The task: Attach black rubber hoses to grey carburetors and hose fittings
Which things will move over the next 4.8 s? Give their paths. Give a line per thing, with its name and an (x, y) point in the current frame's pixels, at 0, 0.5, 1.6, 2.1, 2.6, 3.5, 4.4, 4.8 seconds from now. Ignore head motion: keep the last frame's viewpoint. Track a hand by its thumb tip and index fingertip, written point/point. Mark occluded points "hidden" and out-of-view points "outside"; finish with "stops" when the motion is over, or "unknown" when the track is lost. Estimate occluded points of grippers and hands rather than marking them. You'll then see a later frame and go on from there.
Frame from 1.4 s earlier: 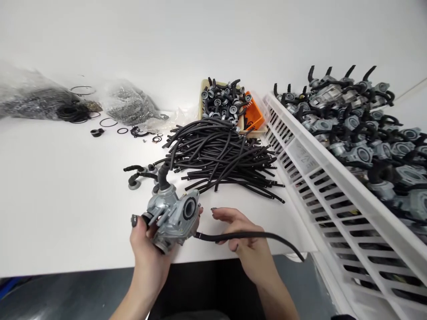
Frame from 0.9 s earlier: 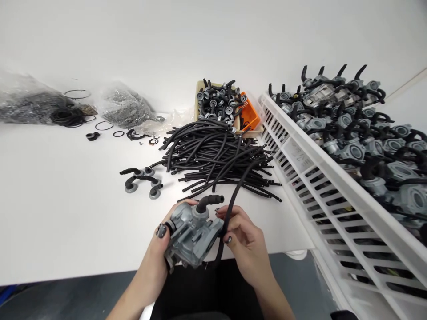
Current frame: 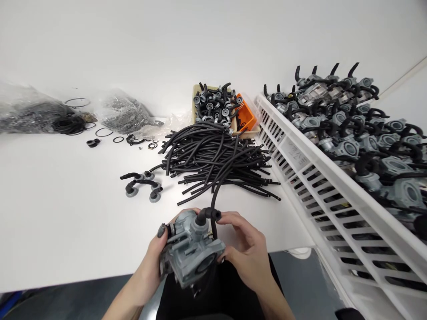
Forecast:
grey carburetor with black elbow cap: (191, 249) (193, 252) (189, 245) (184, 232) (179, 221) (179, 222) stops
black rubber hose: (213, 213) (186, 207) (157, 267) (190, 254) (187, 249) (187, 239) (191, 238) (203, 230)
right hand: (214, 247)/(217, 225) (213, 262)/(214, 235) (216, 245)/(222, 202) (202, 273)/(193, 262) (218, 255)/(200, 257) (190, 252)/(210, 200) (194, 243)/(209, 200) (196, 242)/(204, 203)

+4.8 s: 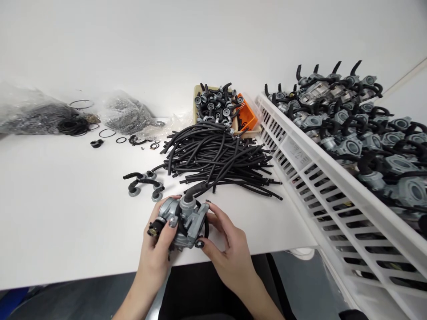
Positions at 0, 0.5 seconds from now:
grey carburetor with black elbow cap: (182, 223) (176, 236)
black rubber hose: (205, 229) (185, 263)
left hand: (173, 214)/(174, 199) (160, 210)/(176, 209)
right hand: (197, 240)/(205, 202) (192, 192)/(177, 171)

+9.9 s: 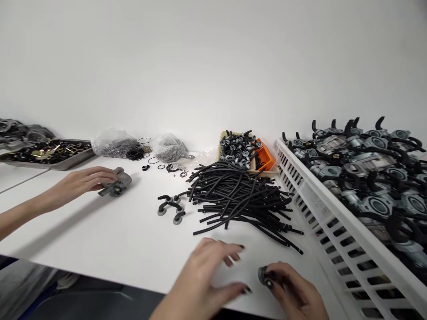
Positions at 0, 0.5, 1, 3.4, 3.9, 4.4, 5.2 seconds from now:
grey carburetor without cap: (117, 183) (117, 183) (104, 211) (226, 257) (226, 257) (226, 257) (252, 251)
grey cap fitting with black elbow: hidden hidden hidden hidden (274, 259) (276, 259) (273, 246)
left hand: (238, 278)/(239, 251) (113, 190)/(96, 194) (98, 197)/(92, 204) (187, 253)/(177, 271) unknown

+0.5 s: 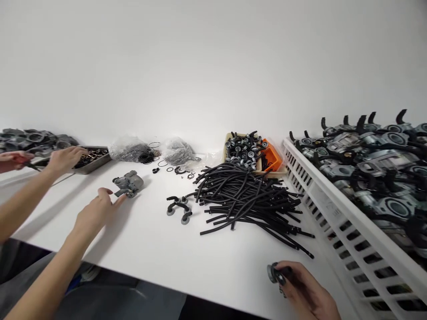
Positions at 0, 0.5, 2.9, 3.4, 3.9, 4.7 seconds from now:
grey carburetor without cap: (129, 184) (120, 210) (231, 257) (231, 257) (231, 257) (258, 252)
grey cap fitting with black elbow: hidden hidden hidden (282, 261) (284, 262) (280, 248)
left hand: (128, 191)/(113, 195) (115, 198)/(109, 204) (195, 252)/(185, 269) unknown

